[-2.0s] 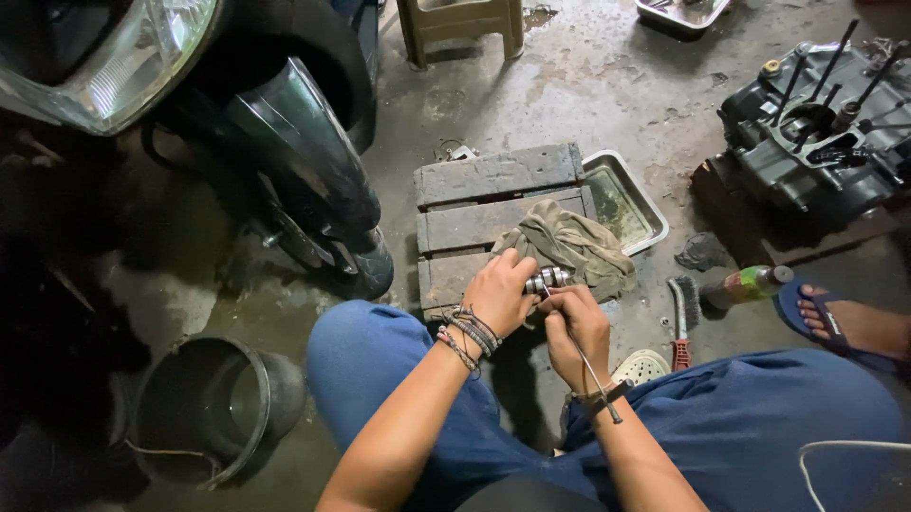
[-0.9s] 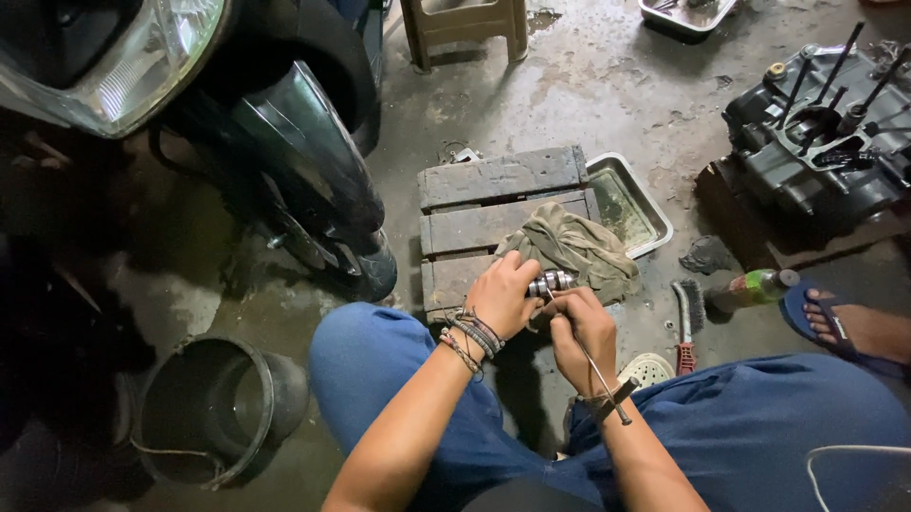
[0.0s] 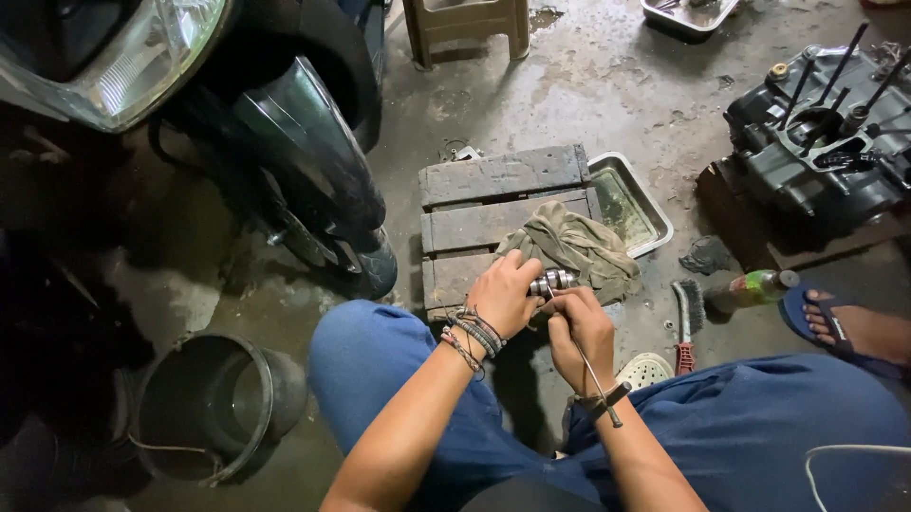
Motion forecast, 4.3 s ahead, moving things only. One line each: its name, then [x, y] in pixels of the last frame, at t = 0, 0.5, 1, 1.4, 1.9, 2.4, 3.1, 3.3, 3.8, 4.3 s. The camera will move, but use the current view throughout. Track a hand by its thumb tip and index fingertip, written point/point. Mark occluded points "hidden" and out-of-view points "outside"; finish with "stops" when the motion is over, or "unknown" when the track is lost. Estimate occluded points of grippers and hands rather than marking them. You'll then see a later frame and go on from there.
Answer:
right hand: [557, 313]/[544, 315] [557, 315]/[544, 317] [556, 313]/[544, 316] [556, 312]/[545, 314] [553, 309]/[544, 309] [558, 308]/[556, 295] [553, 311]/[554, 301] [551, 309]/[552, 301] [559, 306]/[552, 289] [553, 311]/[552, 299]

